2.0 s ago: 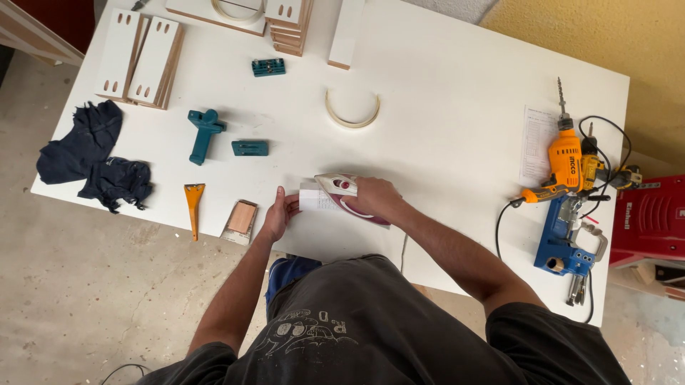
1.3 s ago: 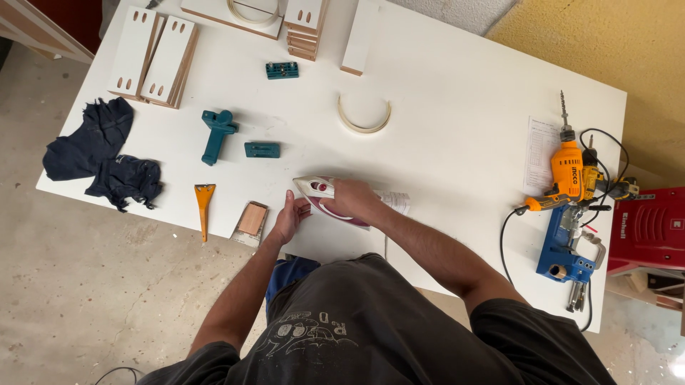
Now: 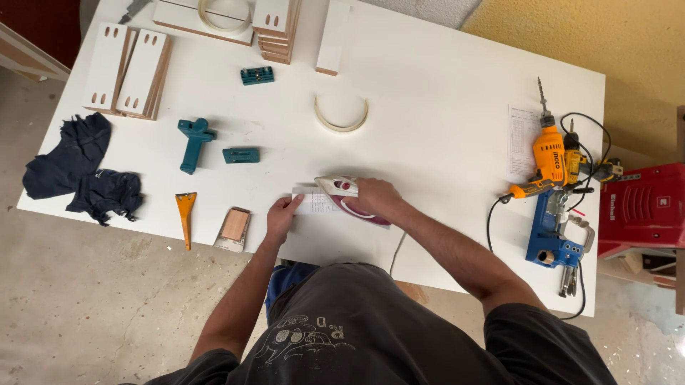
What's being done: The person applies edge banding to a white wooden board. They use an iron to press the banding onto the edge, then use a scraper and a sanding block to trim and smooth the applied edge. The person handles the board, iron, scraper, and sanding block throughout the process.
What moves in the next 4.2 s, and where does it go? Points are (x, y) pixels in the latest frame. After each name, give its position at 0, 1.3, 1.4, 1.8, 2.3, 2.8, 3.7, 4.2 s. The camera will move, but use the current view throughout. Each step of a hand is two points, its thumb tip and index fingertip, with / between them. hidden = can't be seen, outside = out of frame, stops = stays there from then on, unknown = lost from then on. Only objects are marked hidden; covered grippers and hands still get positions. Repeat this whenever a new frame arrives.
white and purple clothes iron: (349, 198) (325, 201) (318, 200) (302, 199) (384, 203) (450, 176) (456, 183) (455, 183)
folded printed paper: (326, 204) (329, 198) (329, 198) (329, 198) (342, 198) (329, 149) (317, 159) (317, 159)
small brown wooden block: (234, 225) (234, 225) (234, 225) (234, 225) (234, 225) (236, 222) (239, 218) (340, 226)
left hand: (302, 195)/(297, 200) (264, 198)/(293, 203) (262, 199)/(292, 204) (266, 204)/(290, 207) (301, 212)/(298, 212) (275, 164)/(272, 166) (247, 230)/(227, 218) (345, 247)/(334, 219)
right hand: (342, 201)/(359, 190) (317, 205)/(334, 194) (308, 205)/(324, 193) (294, 204)/(309, 191) (379, 203)/(396, 193) (449, 193)/(465, 188) (447, 204)/(462, 208) (333, 238)/(334, 218)

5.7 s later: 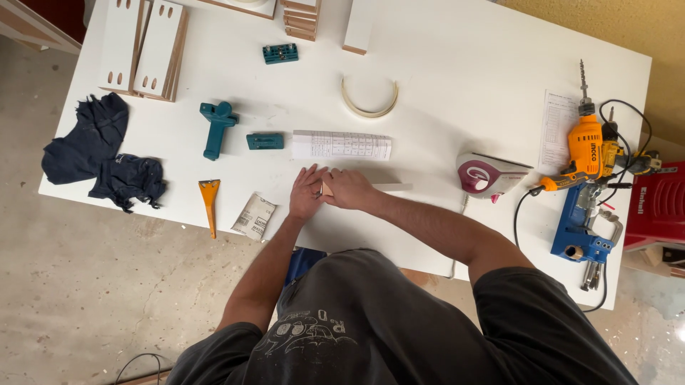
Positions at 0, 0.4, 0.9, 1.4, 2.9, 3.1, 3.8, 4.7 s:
white board with pocket holes: (369, 187) (354, 189) (368, 190) (361, 190) (362, 190) (366, 188) (350, 193) (346, 186)
small brown wooden block: (326, 186) (364, 191) (427, 193) (383, 189) (402, 189) (424, 197) (399, 158) (411, 166)
teal edge banding end cutter: (216, 126) (216, 126) (216, 126) (216, 126) (216, 126) (216, 126) (216, 126) (198, 107)
left hand: (331, 193)/(330, 180) (336, 195)/(331, 184) (336, 195)/(331, 185) (336, 196)/(332, 186) (335, 195)/(330, 185) (335, 195)/(330, 185) (313, 199)/(304, 182) (207, 123)/(190, 124)
right hand: (324, 198)/(328, 176) (360, 203)/(364, 182) (418, 205)/(428, 184) (378, 201)/(382, 183) (397, 200)/(404, 185) (421, 207)/(427, 195) (393, 163)/(405, 148) (385, 199)/(388, 189)

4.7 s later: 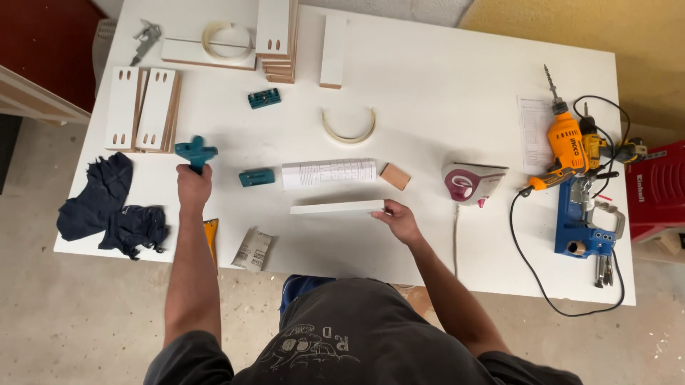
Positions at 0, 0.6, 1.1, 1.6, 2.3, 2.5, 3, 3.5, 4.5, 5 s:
white board with pocket holes: (337, 207) (369, 230) (375, 232) (342, 249) (356, 230) (355, 237) (361, 227) (375, 263) (324, 272) (324, 289)
teal edge banding end cutter: (196, 154) (351, 163) (367, 175) (381, 200) (362, 172) (347, 176) (259, 269) (289, 228) (324, 203) (349, 227)
left hand: (204, 167)/(190, 170) (343, 170)/(353, 160) (366, 192)/(376, 183) (379, 225)/(376, 208) (374, 207)/(363, 186) (358, 217)/(348, 185) (278, 251)/(272, 256) (273, 217)/(309, 204) (351, 229)/(336, 207) (360, 255)/(352, 244)
right hand: (377, 215)/(378, 206) (382, 207)/(386, 189) (393, 197)/(399, 185) (383, 251)/(375, 176) (364, 247)/(365, 229) (360, 243)/(365, 241) (358, 238)/(360, 226) (389, 262)/(381, 259) (372, 228)/(372, 195) (367, 263)/(336, 188)

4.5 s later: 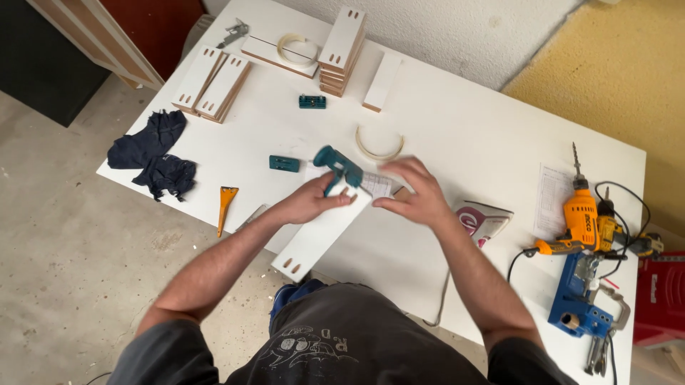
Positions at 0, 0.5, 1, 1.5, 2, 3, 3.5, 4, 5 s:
white board with pocket holes: (321, 232) (316, 245) (341, 217) (378, 203) (392, 218) (315, 327) (286, 346) (322, 274) (333, 265)
teal edge banding end cutter: (339, 171) (354, 195) (300, 166) (253, 236) (265, 123) (293, 110) stops
small teal edge trimmer: (284, 164) (284, 164) (284, 164) (284, 164) (284, 164) (284, 164) (284, 164) (284, 164) (295, 141)
left hand: (355, 198)/(349, 183) (357, 223)/(353, 217) (316, 196)/(322, 174) (279, 231)/(272, 236) (273, 132)/(264, 134) (294, 101)/(297, 98) (281, 281)/(309, 251) (313, 244)/(324, 245) (329, 265)/(347, 267)
right hand: (374, 201)/(382, 169) (360, 231)/(353, 157) (343, 231)/(339, 222) (381, 201)/(379, 187) (385, 208)/(395, 201) (321, 322)/(325, 311) (294, 341)/(302, 342) (332, 273)/(335, 280) (291, 148)/(301, 143)

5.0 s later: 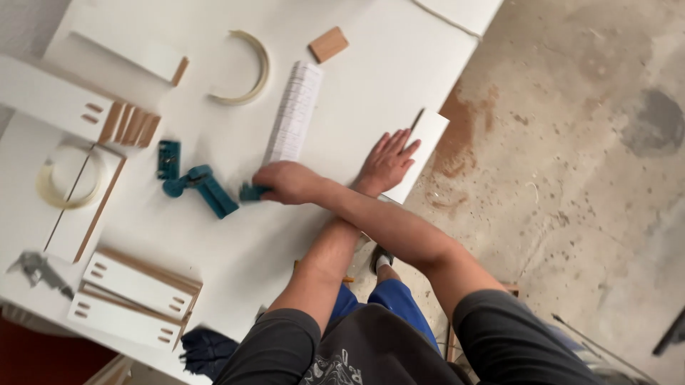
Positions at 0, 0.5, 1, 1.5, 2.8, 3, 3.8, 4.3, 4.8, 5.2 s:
white board with pocket holes: (415, 156) (412, 160) (411, 159) (412, 160) (415, 159) (413, 157) (417, 158) (448, 200) (438, 196) (416, 171)
small teal edge trimmer: (254, 191) (457, 188) (438, 210) (409, 225) (438, 160) (455, 126) (444, 235) (476, 248) (477, 218) (442, 191)
left hand: (414, 161)/(421, 140) (421, 160)/(420, 145) (420, 157)/(426, 137) (420, 157)/(424, 139) (420, 152)/(421, 130) (420, 152)/(421, 129) (424, 173)/(425, 128) (469, 198)/(452, 162) (433, 200)/(430, 203) (408, 175)/(404, 175)
right hand: (262, 198)/(255, 183) (458, 191)/(477, 172) (446, 212)/(450, 206) (408, 219)/(409, 220) (436, 149)/(435, 157) (452, 112)/(451, 123) (446, 223)/(442, 232) (486, 238)/(474, 233) (486, 205)/(470, 212) (450, 178)/(433, 180)

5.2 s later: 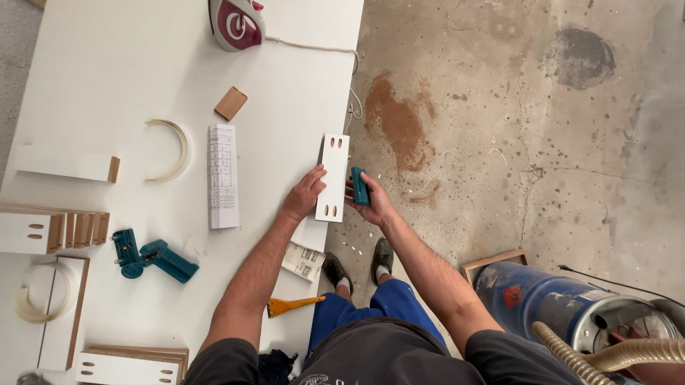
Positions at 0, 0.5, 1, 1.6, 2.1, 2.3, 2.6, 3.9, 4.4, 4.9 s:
white board with pocket holes: (333, 178) (328, 179) (327, 178) (328, 177) (326, 177) (326, 176) (325, 175) (299, 182) stops
small teal edge trimmer: (360, 186) (350, 187) (337, 228) (336, 221) (342, 141) (349, 112) (385, 122) (225, 261) (194, 283) (194, 283)
piece of sandpaper with printed back: (303, 261) (303, 261) (303, 261) (303, 261) (303, 261) (303, 261) (303, 261) (292, 262) (243, 246) (195, 258)
left hand: (326, 184)/(323, 185) (329, 169)/(321, 150) (330, 168)/(326, 151) (329, 167)/(325, 150) (328, 168)/(325, 150) (328, 166)/(325, 149) (339, 170)/(324, 147) (239, 258)/(219, 252) (242, 257)/(213, 256) (190, 274)/(193, 270)
right hand: (361, 173)/(349, 180) (354, 175)/(344, 181) (337, 219)/(338, 224) (333, 212)/(338, 221) (337, 133)/(340, 143) (345, 105)/(348, 115) (385, 114)/(388, 125) (298, 261)/(301, 238) (243, 240)/(242, 233) (218, 111)/(210, 101)

